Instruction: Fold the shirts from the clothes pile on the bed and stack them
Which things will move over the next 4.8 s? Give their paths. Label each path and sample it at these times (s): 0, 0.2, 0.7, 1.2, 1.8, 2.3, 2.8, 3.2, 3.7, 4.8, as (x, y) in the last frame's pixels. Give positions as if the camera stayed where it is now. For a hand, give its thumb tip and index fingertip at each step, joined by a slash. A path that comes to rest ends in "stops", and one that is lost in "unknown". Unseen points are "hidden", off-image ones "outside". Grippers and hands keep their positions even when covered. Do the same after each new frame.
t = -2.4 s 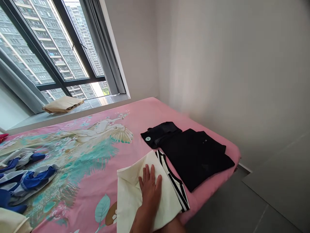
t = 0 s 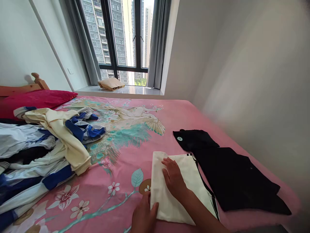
cream T-shirt with black trim: (178, 188) (177, 186) (180, 186) (180, 186) (181, 190) (174, 191) (176, 191) (159, 124) (153, 173) (155, 197)
left hand: (155, 203)/(153, 193) (153, 204)/(152, 193) (156, 158)/(156, 152) (155, 157)/(151, 157) (162, 204)/(160, 199) (158, 210)/(157, 206) (161, 198)/(158, 199) (145, 128)/(142, 127) (127, 206)/(136, 199) (129, 187)/(124, 195)
right hand: (165, 169)/(161, 162) (188, 165)/(185, 159) (192, 155)/(192, 156) (191, 156)/(189, 152) (170, 180)/(165, 170) (154, 163)/(148, 154) (161, 155)/(158, 155) (181, 114)/(179, 113) (184, 188)/(176, 185) (176, 174)/(177, 179)

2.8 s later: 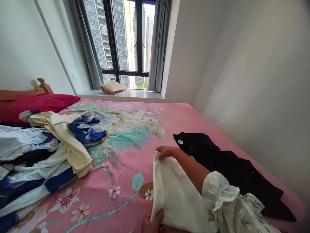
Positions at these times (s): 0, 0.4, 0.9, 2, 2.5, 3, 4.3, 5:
cream T-shirt with black trim: (177, 194) (160, 128) (153, 176) (156, 200) stops
left hand: (161, 202)/(159, 203) (146, 131)/(143, 130) (128, 210)/(136, 202) (130, 190)/(125, 198) (132, 188)/(127, 195) (131, 189)/(127, 197) (133, 213)/(123, 225) outside
right hand: (162, 158)/(159, 158) (181, 117)/(179, 116) (184, 192)/(177, 188) (176, 178)/(178, 183) (175, 177)/(180, 183) (178, 178)/(181, 185) (181, 201)/(184, 207) (189, 217)/(194, 220)

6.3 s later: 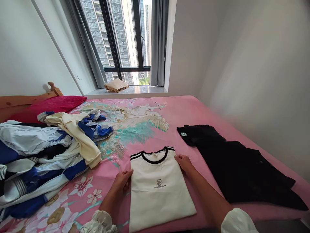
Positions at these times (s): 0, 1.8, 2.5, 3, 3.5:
left hand: (135, 169)/(132, 176) (137, 229)/outside (158, 204)/(152, 183) (151, 169)/(144, 158) (136, 212)/(131, 209)
right hand: (175, 156)/(176, 161) (193, 209)/(201, 219) (168, 196)/(170, 178) (163, 165)/(167, 154) (185, 195)/(185, 195)

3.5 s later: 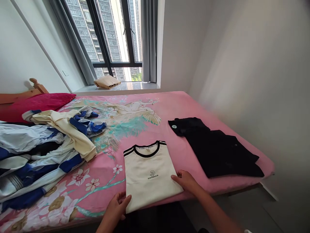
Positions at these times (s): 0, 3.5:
cream T-shirt with black trim: (151, 175) (223, 145)
left hand: (131, 193)/(127, 193) (215, 168)/(198, 157)
right hand: (173, 176)/(174, 177) (254, 128)/(249, 128)

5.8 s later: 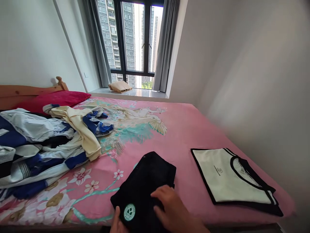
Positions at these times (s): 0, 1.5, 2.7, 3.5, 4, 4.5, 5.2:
black garment with round green logo: (144, 191) (142, 196) (150, 185) (167, 183) (227, 160) (227, 169) (227, 170)
left hand: (120, 209)/(126, 202) (122, 209)/(130, 201) (142, 201)/(138, 184) (139, 189)/(133, 176) (142, 191)/(138, 180) stops
right hand: (155, 206)/(150, 197) (163, 184)/(159, 185) (167, 163)/(170, 158) (179, 166)/(177, 164) (245, 148)/(241, 146) (242, 167)/(240, 165) (242, 169)/(240, 165)

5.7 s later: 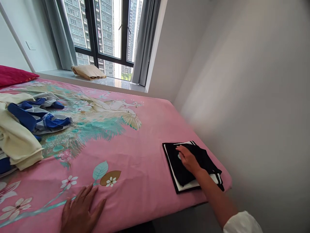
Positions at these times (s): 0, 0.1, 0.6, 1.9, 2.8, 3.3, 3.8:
left hand: (101, 201)/(97, 187) (101, 201)/(97, 187) (101, 201)/(97, 188) (101, 201)/(97, 187) (100, 201)/(97, 187) (101, 201)/(97, 187) (97, 209)/(94, 196)
right hand: (182, 154)/(178, 148) (172, 159)/(171, 150) (168, 154)/(168, 148) (167, 168)/(164, 155) (188, 160)/(191, 153) (191, 159)/(196, 154) (169, 168)/(172, 155)

